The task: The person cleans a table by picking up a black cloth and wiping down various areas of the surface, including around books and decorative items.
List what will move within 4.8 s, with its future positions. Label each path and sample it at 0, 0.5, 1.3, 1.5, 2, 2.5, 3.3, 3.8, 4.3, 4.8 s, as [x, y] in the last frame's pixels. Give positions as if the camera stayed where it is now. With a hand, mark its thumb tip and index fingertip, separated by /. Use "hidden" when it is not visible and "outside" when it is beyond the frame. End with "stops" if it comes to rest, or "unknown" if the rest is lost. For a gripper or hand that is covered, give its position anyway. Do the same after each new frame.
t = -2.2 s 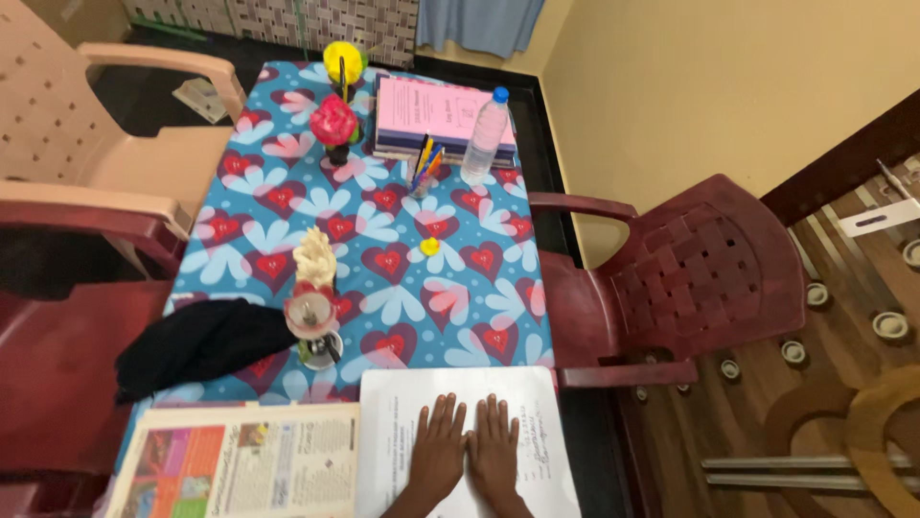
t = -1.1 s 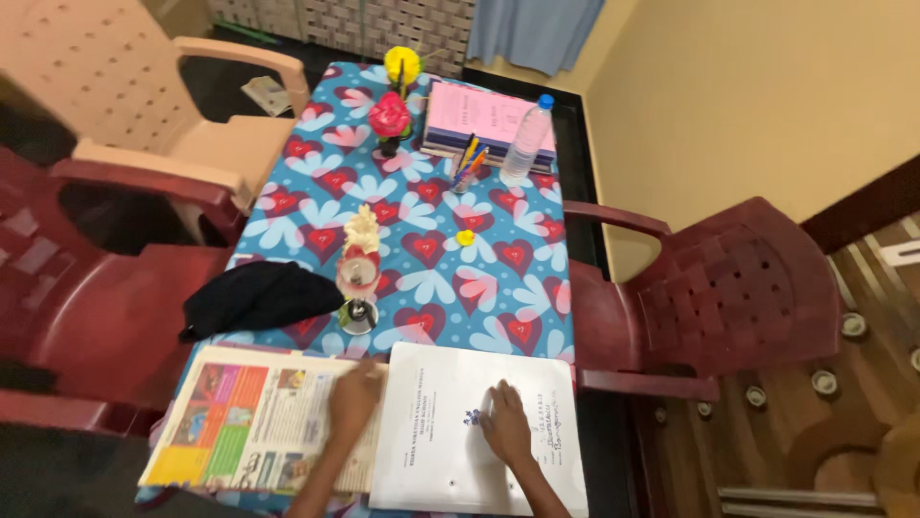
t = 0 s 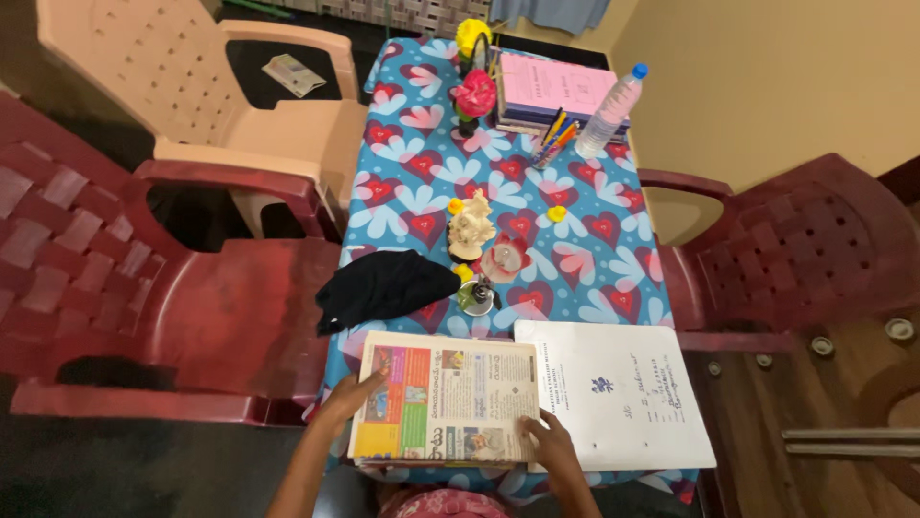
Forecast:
black cloth: [384, 288] [384, 288] [384, 288] [384, 288] [384, 288] [384, 288] [394, 290] [417, 197] [581, 259] [602, 282]
pink lotus candle holder with metal base: [492, 278] [489, 274] [473, 311] [474, 314] [477, 295] stops
left hand: [385, 373]/[382, 384] [468, 299]/[461, 273] [457, 334]/[447, 325] [453, 335]/[451, 323] [444, 247]/[443, 226] [467, 252]/[460, 239] [378, 316]/[369, 259] [392, 214]/[399, 188] [560, 219]/[550, 205] [446, 268]/[442, 258]
right hand: [526, 418]/[528, 413] [484, 302]/[496, 277] [461, 344]/[461, 332] [464, 347]/[464, 332] [485, 269]/[489, 245] [485, 259]/[482, 250] [562, 235]/[563, 220] [491, 245]/[502, 202] [592, 272]/[606, 239] [489, 266]/[493, 256]

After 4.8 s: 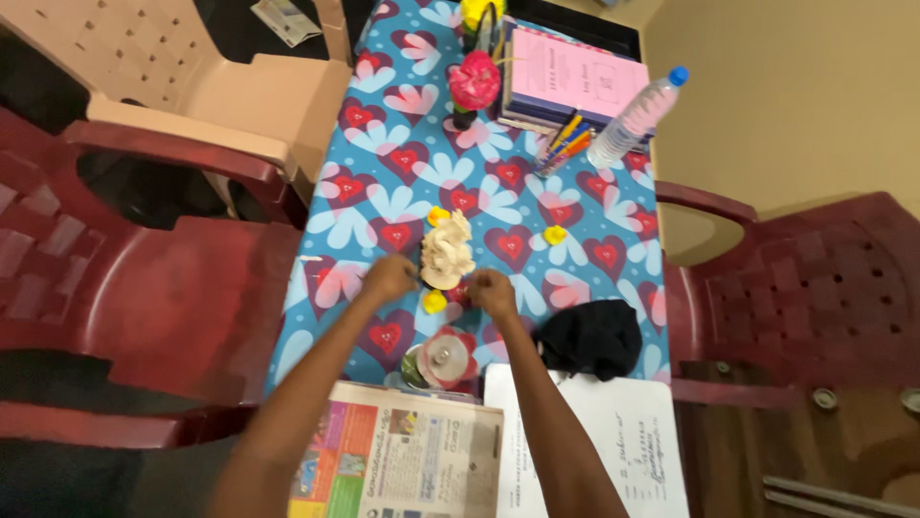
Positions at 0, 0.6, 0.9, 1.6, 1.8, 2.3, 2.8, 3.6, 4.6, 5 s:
cream figurine: [447, 252] [447, 252] [447, 252] [412, 254] [391, 259] [391, 277] [399, 283] stops
small yellow duck: [434, 302] [379, 316] [379, 318] [383, 331] stops
small yellow duck: [437, 217] [437, 217] [437, 217] [437, 217] [437, 217] [437, 217] [437, 217] [389, 235] [396, 244] [396, 244]
left hand: [417, 289]/[414, 275] [382, 323]/[379, 312] [379, 327]/[377, 303] [415, 276]/[407, 249] [390, 282]/[387, 252] [386, 298]/[385, 267] [406, 227]/[411, 212] [390, 252]/[387, 238] [364, 317]/[363, 316] [429, 361]/[437, 352]
right hand: [467, 289]/[473, 275] [411, 327]/[399, 313] [428, 323]/[419, 318] [435, 282]/[432, 251] [415, 286]/[412, 252] [409, 303]/[408, 262] [455, 225]/[459, 196] [410, 248]/[404, 233] [496, 335]/[493, 312] [447, 381]/[447, 361]

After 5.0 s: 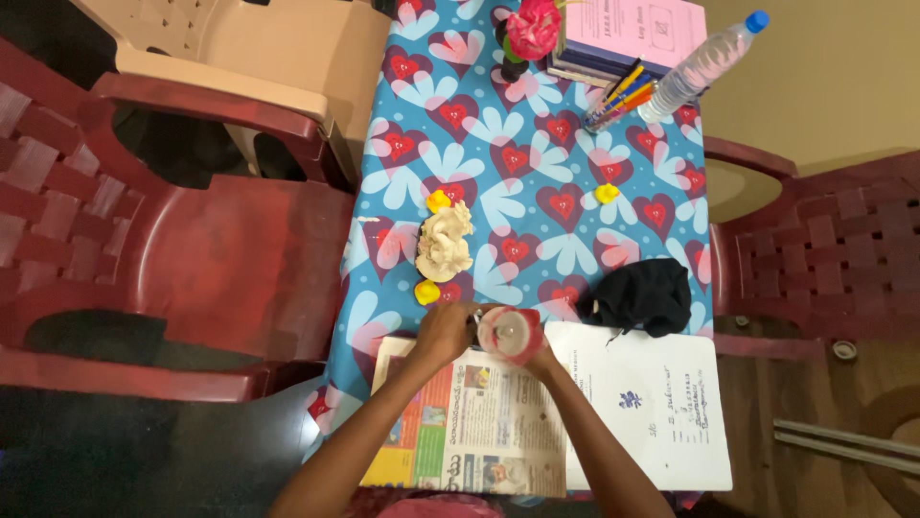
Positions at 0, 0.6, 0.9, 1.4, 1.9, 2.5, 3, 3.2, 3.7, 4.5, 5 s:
pink lotus candle holder with metal base: [496, 331] [478, 323] [478, 320] [464, 320] [473, 324] [473, 328] [473, 348] stops
left hand: [476, 324]/[483, 314] [457, 309]/[458, 295] [453, 310]/[451, 294] [415, 317]/[416, 312] [441, 328]/[447, 322] [445, 332]/[445, 324] [365, 395]/[365, 397] [382, 407]/[381, 406] [385, 405]/[359, 385] [394, 425]/[356, 397] [399, 448]/[406, 427]
right hand: [493, 342]/[492, 324] [462, 319]/[467, 319] [474, 313]/[472, 304] [500, 321]/[494, 306] [480, 325]/[468, 306] [482, 328]/[468, 304] [560, 444]/[565, 423] [536, 452]/[537, 422] [548, 440]/[548, 407] [556, 454]/[567, 424] [557, 462]/[554, 439]

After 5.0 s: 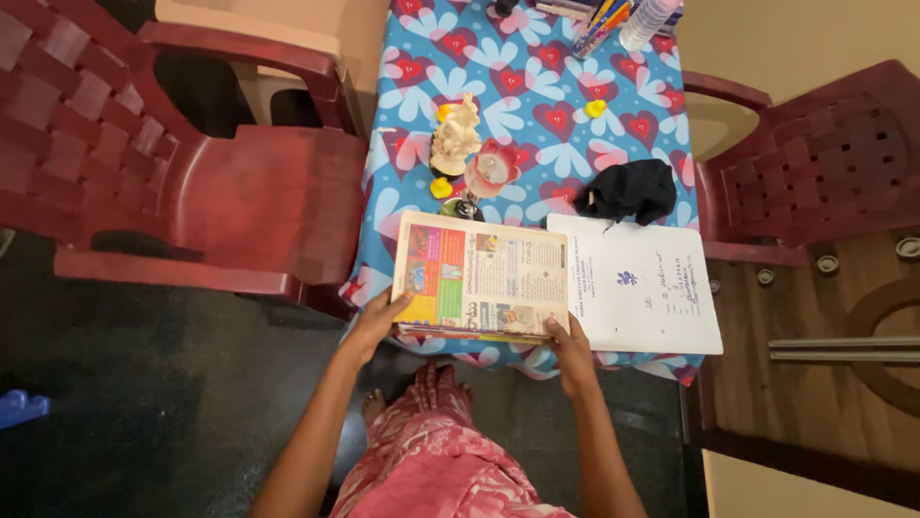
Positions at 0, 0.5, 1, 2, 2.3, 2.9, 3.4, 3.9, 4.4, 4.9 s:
black cloth: [628, 191] [628, 191] [628, 191] [587, 196] [564, 250] [657, 252] [571, 269] [641, 257] [699, 221] [687, 200]
left hand: [410, 294]/[417, 288] [412, 303]/[414, 295] [504, 279]/[506, 243] [576, 214]/[573, 195] [563, 271]/[559, 267] [646, 281]/[647, 251] [573, 326]/[556, 287] [644, 287]/[636, 249] [693, 232]/[675, 208] [685, 207]/[666, 177]
right hand: [553, 320]/[551, 308] [548, 321]/[545, 312] [624, 291]/[657, 282] [603, 205]/[593, 186] [579, 254]/[555, 234] [681, 267]/[667, 241] [594, 293]/[566, 273] [668, 259]/[654, 233] [725, 218]/[706, 184] [700, 196]/[678, 170]

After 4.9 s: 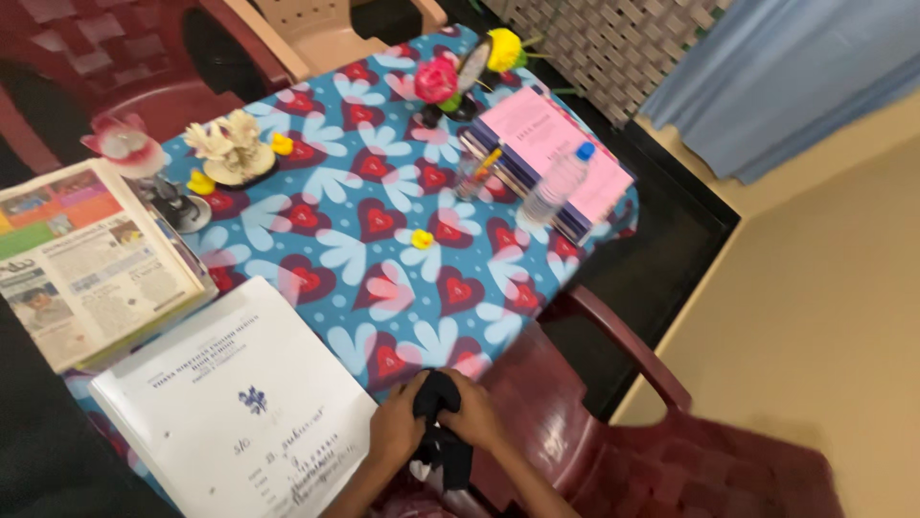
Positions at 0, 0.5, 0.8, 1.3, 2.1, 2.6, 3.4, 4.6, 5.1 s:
black cloth: [440, 417] [345, 238] [318, 218] [367, 279] [469, 391] [437, 325] [449, 340] stops
small yellow duck: [421, 239] [421, 239] [421, 239] [421, 239] [421, 239] [421, 239] [371, 218] [313, 205] [313, 205]
clear cup of pens: [476, 176] [476, 176] [476, 176] [476, 176] [476, 176] [476, 176] [476, 176] [484, 174] [426, 144]
left hand: [419, 416]/[422, 368] [326, 259]/[316, 225] [302, 234]/[288, 206] [348, 285]/[338, 269] [450, 399]/[444, 369] [423, 349]/[412, 306] [373, 232]/[368, 230] [480, 206]/[466, 178] [426, 180]/[406, 160]
right hand: [441, 418]/[440, 372] [368, 245]/[345, 217] [333, 224]/[302, 198] [371, 276]/[349, 257] [481, 389]/[472, 360] [440, 337]/[425, 294] [386, 232]/[383, 217] [482, 208]/[495, 188] [431, 177]/[435, 162]

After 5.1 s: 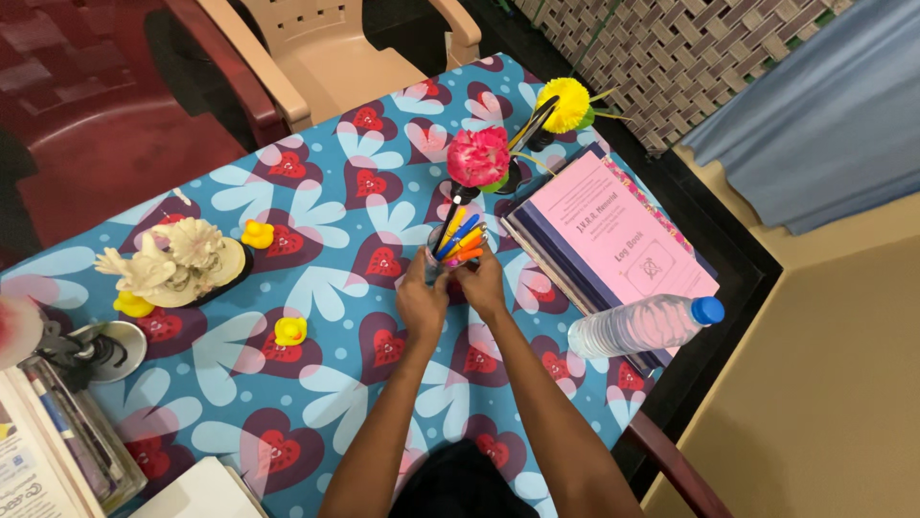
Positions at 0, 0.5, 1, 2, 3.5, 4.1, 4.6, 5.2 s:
black cloth: [460, 485] [460, 485] [460, 485] [460, 485] [460, 485] [447, 461] [414, 325] [486, 500]
clear water bottle with blue cap: [641, 325] [641, 325] [629, 327] [551, 221] [564, 249] stops
left hand: [447, 274]/[423, 245] [446, 285]/[405, 256] [568, 363]/[562, 320] [512, 279]/[507, 231] [525, 303]/[511, 253] [423, 506]/[443, 449] [393, 357]/[396, 319] outside/[473, 511]
right hand: [453, 264]/[459, 244] [453, 285]/[472, 250] [582, 366]/[620, 348] [507, 247]/[548, 223] [522, 298]/[568, 268] [479, 491]/[458, 442] [430, 338]/[406, 306] outside/[488, 505]

